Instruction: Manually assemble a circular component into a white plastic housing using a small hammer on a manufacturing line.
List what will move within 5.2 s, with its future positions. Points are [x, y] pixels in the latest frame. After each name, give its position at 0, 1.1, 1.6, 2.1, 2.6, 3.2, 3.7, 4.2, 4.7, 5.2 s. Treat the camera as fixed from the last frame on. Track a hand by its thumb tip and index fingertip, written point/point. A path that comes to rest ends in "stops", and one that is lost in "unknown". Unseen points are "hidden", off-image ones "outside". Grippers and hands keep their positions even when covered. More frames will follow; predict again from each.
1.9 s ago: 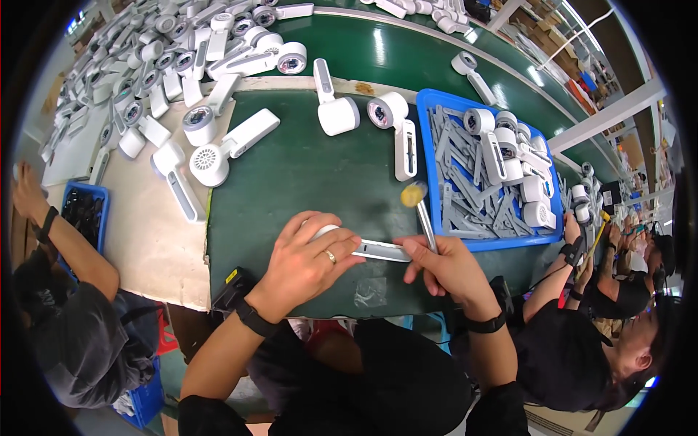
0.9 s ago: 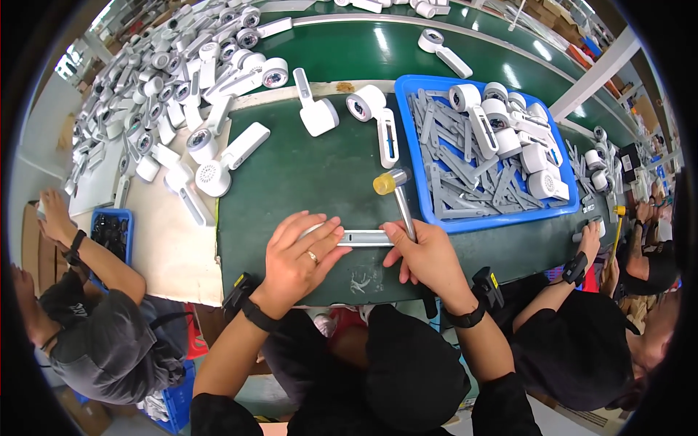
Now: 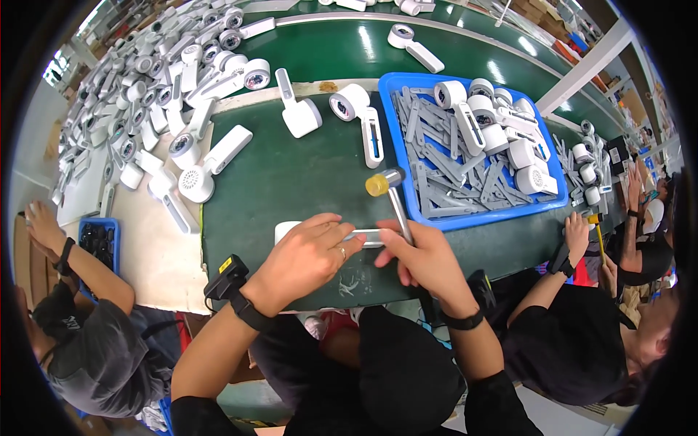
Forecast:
small hammer with yellow tip: [397, 207] [435, 245] [428, 237] [429, 227] [379, 213] [375, 214] [380, 208] [349, 231] [369, 228] [459, 225]
white handheld fan: [338, 237] [338, 237] [333, 238] [346, 204] [340, 207] [344, 206] [342, 205] [341, 208] [341, 215] [350, 223]
grey plastic strip: [362, 238] [364, 238] [365, 245] [331, 220] [326, 221] [329, 219] [327, 220] [315, 235] [321, 236] hidden
left hand: [347, 252]/[358, 239] [354, 249]/[359, 240] [352, 249]/[364, 238] [318, 248]/[326, 234] [319, 244]/[320, 227] [318, 245]/[319, 228] [319, 243]/[318, 224] [321, 243]/[269, 198] [321, 244]/[279, 206] [313, 244]/[295, 217]
right hand: [386, 230]/[379, 229] [427, 269]/[430, 239] [431, 260]/[433, 231] [428, 250]/[420, 227] [401, 239]/[394, 213] [407, 244]/[394, 214] [406, 242]/[393, 210] [383, 252]/[366, 224] [389, 254]/[382, 227] [450, 242]/[442, 243]

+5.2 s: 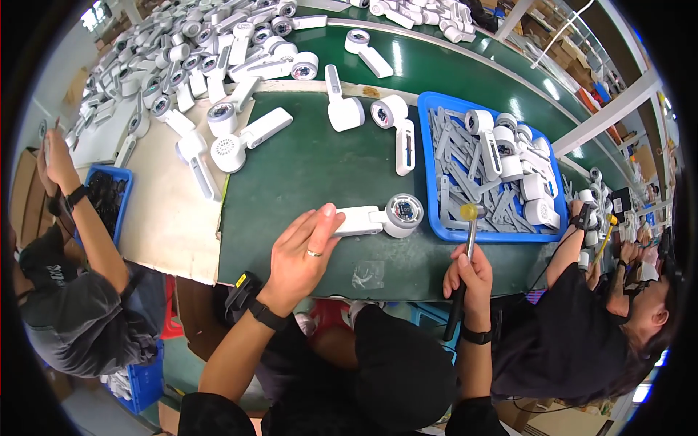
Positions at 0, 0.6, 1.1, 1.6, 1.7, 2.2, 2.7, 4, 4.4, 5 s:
small hammer with yellow tip: [470, 240] [447, 256] [438, 269] [443, 261] [449, 257] [454, 242] [449, 245] [434, 260] [445, 252] [481, 245]
white handheld fan: [376, 219] [298, 72] [300, 25] [306, 20] stops
white handheld fan: [399, 126] [399, 126] [399, 126] [399, 126] [399, 126] [398, 127] [351, 209] [359, 209] stops
white handheld fan: [341, 104] [341, 104] [341, 104] [341, 104] [341, 104] [341, 104] [341, 104] [344, 46] [330, 51] [330, 51]
grey plastic strip: hidden hidden hidden hidden hidden hidden hidden hidden [435, 139] [428, 173]
left hand: [334, 234]/[332, 201] [269, 94]/[240, 53] [289, 32]/[279, 23] [322, 43]/[314, 29] [352, 70]/[360, 51] [373, 133]/[399, 111] [336, 223]/[336, 187] [342, 69]/[367, 56] [430, 145]/[439, 117] [420, 155]/[414, 143]
right hand: [460, 254]/[452, 254] [434, 272]/[432, 270] [430, 282]/[430, 278] [433, 275]/[432, 271] [438, 271]/[435, 269] [441, 257]/[437, 257] [438, 258]/[435, 257] [427, 274]/[429, 268] [434, 267]/[431, 264] [461, 260]/[458, 256]

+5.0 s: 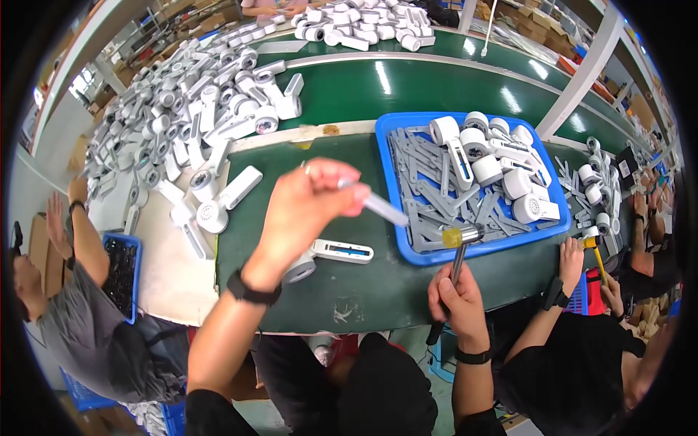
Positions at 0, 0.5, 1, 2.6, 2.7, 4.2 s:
small hammer with yellow tip: [458, 262] [427, 231] [387, 224] [381, 238] [381, 237] [408, 278]
grey plastic strip: [376, 204] [372, 245] [346, 255] [345, 263] stops
left hand: [363, 189]/[358, 177] [324, 251]/[307, 223] [328, 262]/[316, 247] [327, 273]/[318, 254] [326, 273]/[318, 254] [335, 274]/[338, 265]
right hand: [438, 281]/[435, 278] [394, 252]/[395, 251] [365, 253]/[368, 250] [364, 258]/[359, 258] [364, 258]/[358, 259] [413, 298]/[411, 268]

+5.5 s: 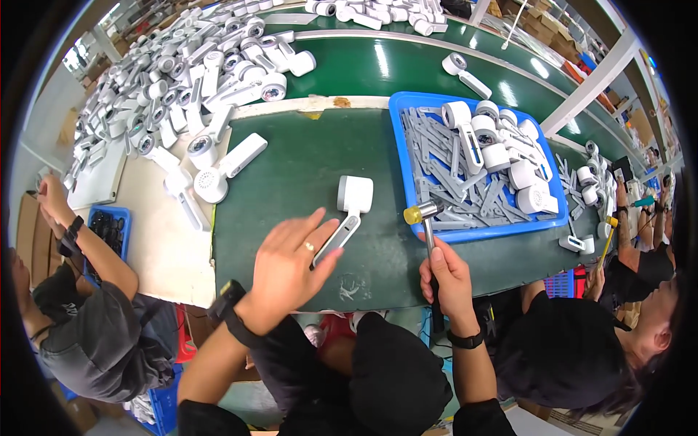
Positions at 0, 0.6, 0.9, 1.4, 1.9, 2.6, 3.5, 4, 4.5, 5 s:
small hammer with yellow tip: [429, 235] [389, 222] [382, 225] [365, 221] [353, 226] [414, 235] [404, 238] [405, 242] [361, 235] [474, 251]
white handheld fan: [348, 218] [349, 211] [348, 212] [346, 213] [347, 211] [353, 215] [314, 181] [321, 187] [342, 212] [350, 224]
grey plastic strip: [336, 241] [331, 226] [330, 227] [330, 226] [322, 232] hidden hidden hidden hidden hidden
left hand: [330, 253]/[332, 226] [319, 243]/[326, 225] [315, 247]/[322, 228] [318, 243]/[321, 218] [319, 244]/[283, 197] [313, 238]/[311, 212] [276, 209]/[294, 207] [304, 222]/[319, 221] [352, 276]/[363, 274] [445, 169]/[432, 163]
right hand: [435, 247]/[419, 234] [407, 247]/[400, 220] [401, 248]/[392, 222] [387, 246]/[377, 213] [376, 251]/[365, 222] [406, 256]/[402, 251] [400, 260]/[398, 255] [400, 262]/[398, 253] [359, 256]/[367, 234] [451, 257]/[439, 254]

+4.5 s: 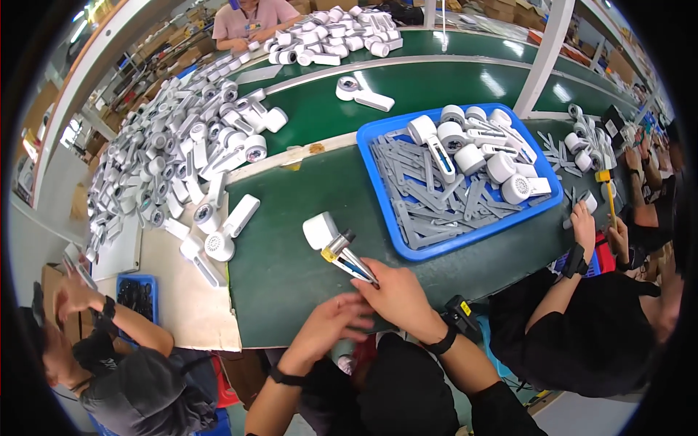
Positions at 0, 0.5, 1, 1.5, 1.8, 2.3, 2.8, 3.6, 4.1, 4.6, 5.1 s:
small hammer with yellow tip: [354, 266] [466, 255] [460, 261] [421, 281] [452, 261] [408, 266] [407, 266] [413, 258] [415, 248] [362, 246] [358, 247]
white handheld fan: [336, 249] [336, 260] [336, 260] [336, 260] [336, 261] [340, 277] [341, 278] [352, 271] [354, 266] [314, 271] [313, 274]
grey plastic strip: hidden hidden [402, 148] [382, 294] [413, 266] [367, 282] [366, 282] [378, 280] [381, 274] [336, 274] [336, 274]
left hand: [353, 304]/[365, 300] [417, 186]/[406, 183] [402, 164]/[392, 164] [372, 297]/[376, 287] [342, 279]/[347, 251] [353, 294]/[347, 274] [355, 293]/[347, 275] [357, 289]/[352, 277] [359, 285]/[352, 271] [323, 285]/[313, 268] [329, 289]/[321, 268]
right hand: [356, 285]/[361, 263] [444, 267]/[433, 267] [441, 268]/[431, 265] [401, 295]/[396, 292] [433, 273]/[432, 277] [388, 283]/[387, 276] [389, 284]/[388, 278] [399, 280]/[396, 271] [404, 269]/[401, 269] [353, 265]/[354, 267] [350, 270]/[352, 270]

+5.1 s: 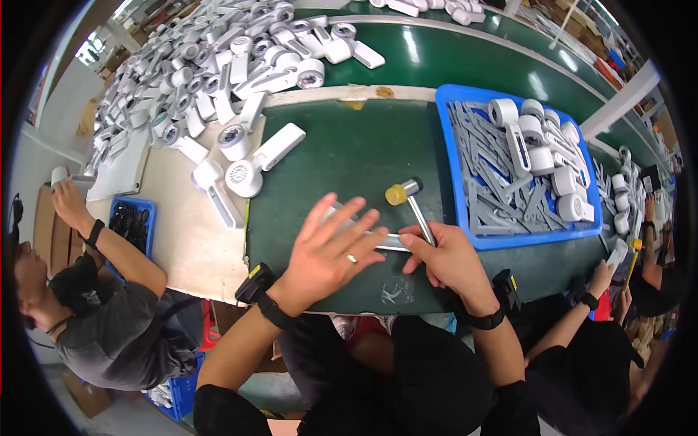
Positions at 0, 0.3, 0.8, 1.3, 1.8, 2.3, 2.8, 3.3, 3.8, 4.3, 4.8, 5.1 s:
small hammer with yellow tip: [419, 216] [431, 215] [428, 223] [474, 258] [446, 256] [467, 244] [466, 243] [419, 236] [416, 238] [476, 229] [469, 263] [457, 266]
white handheld fan: [365, 234] [366, 230] [364, 232] [367, 231] [368, 229] [392, 215] [400, 220] [399, 223] [397, 226] [405, 222] [409, 225] [375, 165]
grey plastic strip: [389, 241] [399, 243] [399, 245] [401, 242] [401, 240] [380, 248] [381, 236] [381, 240] [380, 241] [393, 238] [394, 240] [349, 179]
left hand: [377, 256]/[378, 231] [395, 257]/[403, 239] [389, 256]/[397, 244] [390, 251]/[399, 239] [391, 250]/[397, 237] [375, 248]/[390, 246] [380, 268]/[375, 240] [379, 259]/[383, 243] [376, 259]/[381, 242] [376, 257]/[373, 233] [370, 258]/[372, 238] [338, 197]/[327, 176]
right hand: [405, 240]/[403, 239] [415, 235]/[412, 238] [421, 242]/[417, 233] [470, 275]/[471, 246] [452, 280]/[452, 248] [469, 260]/[462, 241] [472, 260]/[461, 242] [432, 257]/[426, 231] [434, 264]/[427, 238] [480, 255]/[476, 235] [478, 276]/[469, 261] [466, 277]/[454, 269]

